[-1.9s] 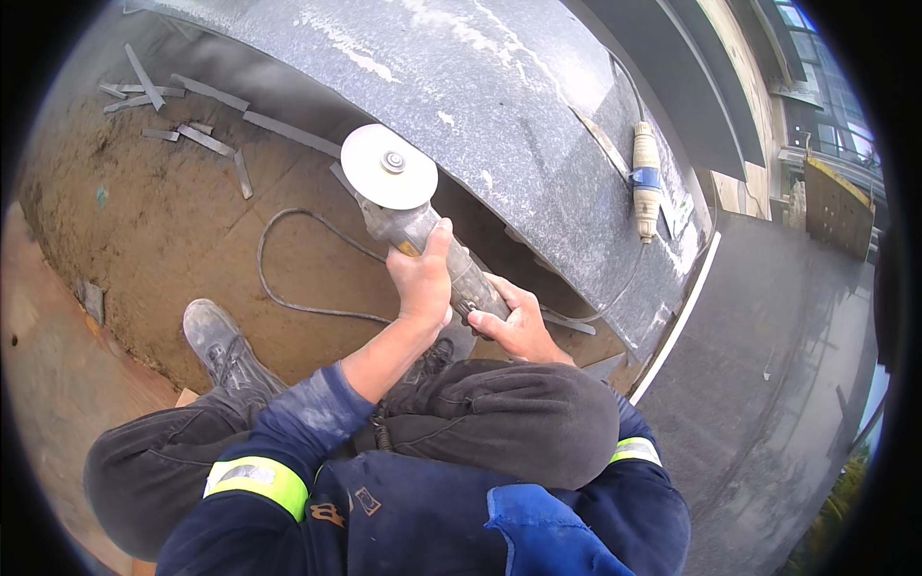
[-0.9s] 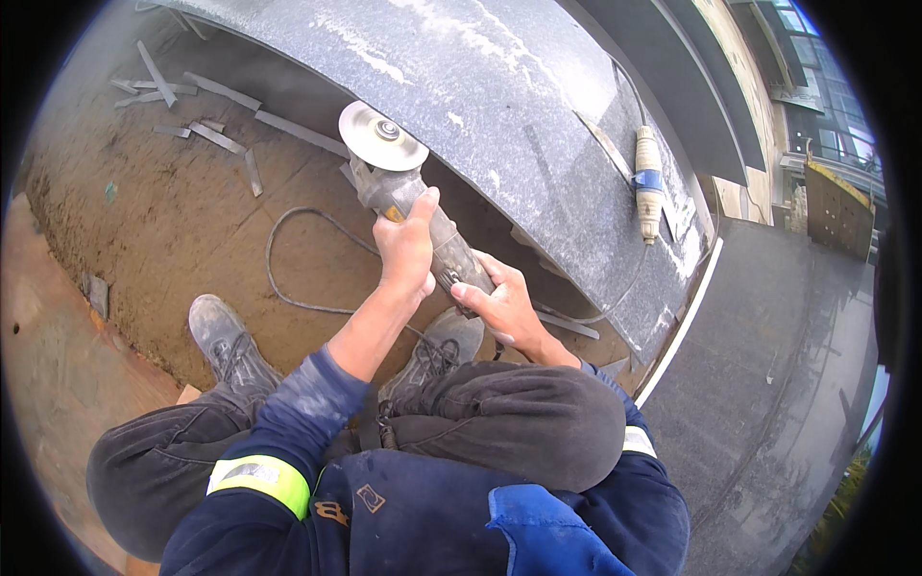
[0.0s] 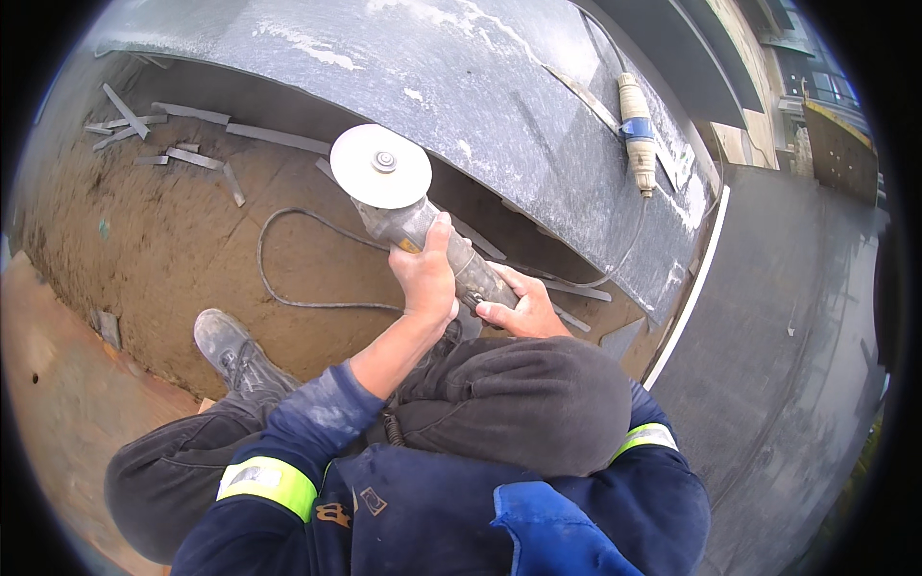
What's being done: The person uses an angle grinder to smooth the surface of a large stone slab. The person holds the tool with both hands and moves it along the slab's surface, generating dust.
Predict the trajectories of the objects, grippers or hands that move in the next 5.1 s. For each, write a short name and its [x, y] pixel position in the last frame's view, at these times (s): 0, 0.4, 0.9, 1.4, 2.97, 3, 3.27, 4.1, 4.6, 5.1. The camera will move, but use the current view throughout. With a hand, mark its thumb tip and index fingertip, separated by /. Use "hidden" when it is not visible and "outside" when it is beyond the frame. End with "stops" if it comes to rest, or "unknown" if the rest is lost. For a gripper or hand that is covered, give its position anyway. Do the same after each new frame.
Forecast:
gray angle grinder with white disc: [413, 225] [410, 222] [396, 208] [386, 192] [414, 227] [413, 227] [408, 216] [395, 199] [412, 219] [431, 238]
left hand: [441, 216]/[437, 219] [436, 212]/[432, 215] [418, 195]/[415, 198] [406, 178]/[403, 183] [441, 219]/[435, 219] [440, 220]/[434, 220] [435, 209]/[430, 209] [420, 187]/[416, 190] [439, 212]/[434, 210] [458, 232]/[451, 231]
right hand: [480, 309]/[476, 266] [476, 305]/[471, 265] [461, 291]/[456, 252] [445, 273]/[440, 239] [481, 312]/[476, 272] [480, 312]/[476, 272] [475, 301]/[470, 262] [457, 281]/[453, 244] [478, 303]/[474, 262] [495, 323]/[493, 280]

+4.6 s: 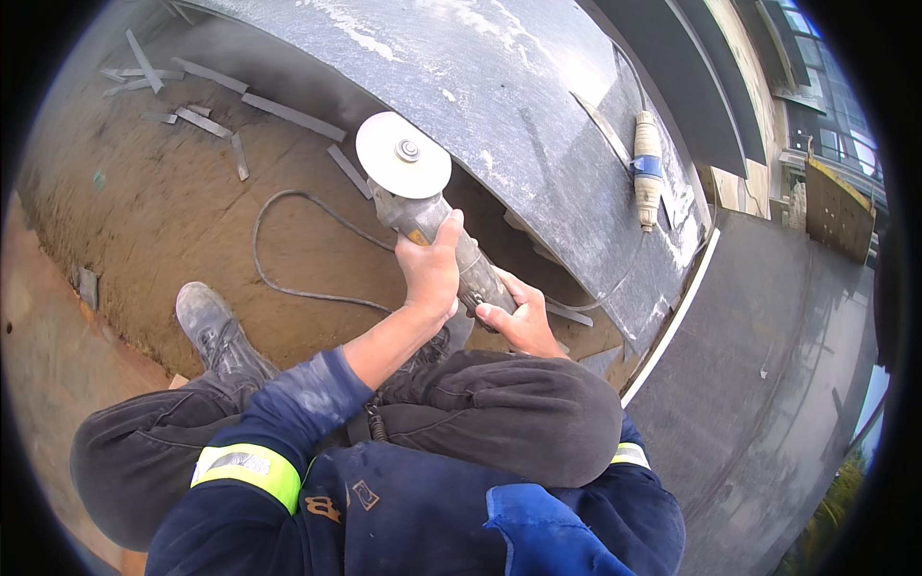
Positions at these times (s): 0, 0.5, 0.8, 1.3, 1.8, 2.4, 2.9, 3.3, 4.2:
gray angle grinder with white disc: [425, 217] [440, 239] [436, 235] [428, 222] [419, 207] [424, 216] [435, 239] stops
left hand: [454, 215]/[447, 212] [468, 238]/[460, 236] [466, 233]/[459, 232] [455, 218]/[447, 219] [446, 200]/[437, 201] [448, 208]/[441, 210] [465, 236]/[455, 236] stops
right hand: [478, 310]/[478, 269] [492, 331]/[493, 289] [490, 327]/[490, 286] [484, 312]/[481, 272] [472, 297]/[469, 261] [473, 307]/[471, 269] [488, 330]/[488, 287] stops

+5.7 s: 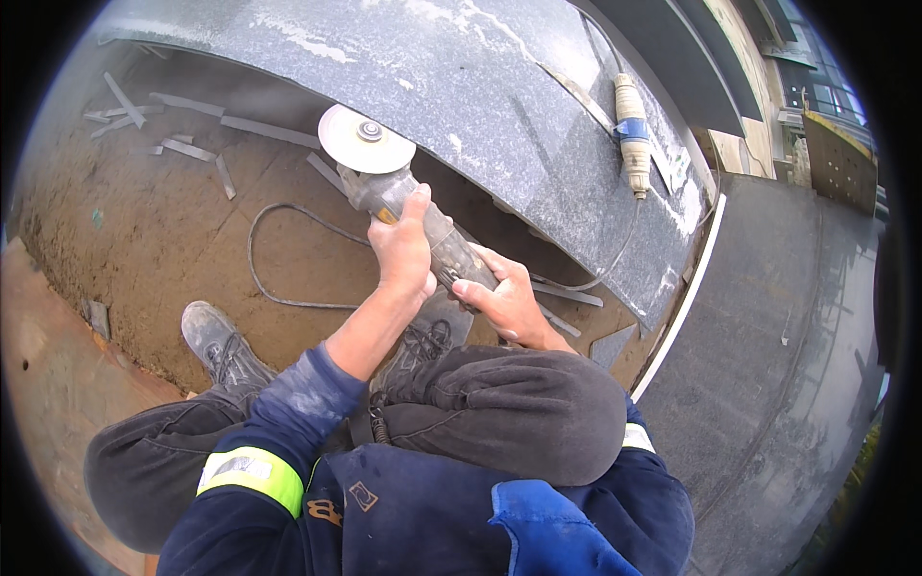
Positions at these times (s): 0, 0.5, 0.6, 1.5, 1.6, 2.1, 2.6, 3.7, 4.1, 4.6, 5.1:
gray angle grinder with white disc: [403, 202] [425, 236] [428, 237] [420, 228] [419, 226] [409, 212] [408, 209] [438, 249] [433, 240] [421, 228] [410, 215]
left hand: [421, 188]/[415, 193] [455, 230]/[447, 231] [459, 232]/[448, 233] [449, 220]/[441, 221] [447, 218]/[440, 220] [435, 203]/[428, 205] [435, 201]/[424, 201] [466, 241]/[457, 241] [460, 232]/[450, 233] [448, 220]/[440, 221] [439, 207]/[431, 209]
right hand: [456, 288]/[451, 252] [486, 325]/[484, 282] [490, 327]/[487, 284] [483, 315]/[481, 271] [482, 313]/[479, 270] [472, 299]/[467, 262] [468, 296]/[463, 257] [499, 333]/[494, 293] [492, 323]/[488, 283] [483, 311]/[479, 273] [475, 301]/[471, 260]

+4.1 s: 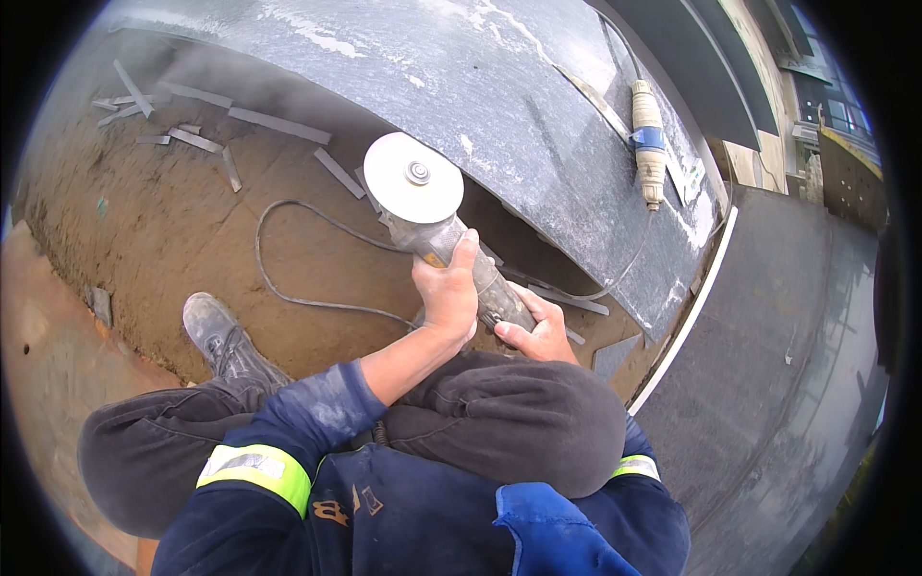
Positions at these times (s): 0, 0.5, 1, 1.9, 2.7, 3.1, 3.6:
gray angle grinder with white disc: [441, 240] [429, 228] [418, 214] [441, 246] [443, 247] [436, 237] [428, 228]
left hand: [469, 233]/[459, 234] [457, 221]/[449, 221] [448, 207]/[441, 208] [472, 241]/[460, 239] [472, 242]/[461, 240] [465, 232]/[457, 231] [457, 222]/[449, 222]
right hand: [497, 328]/[496, 287] [489, 316]/[487, 275] [481, 304]/[479, 262] [502, 336]/[500, 291] [505, 335]/[501, 291] [497, 325]/[494, 282] [491, 316]/[488, 275]

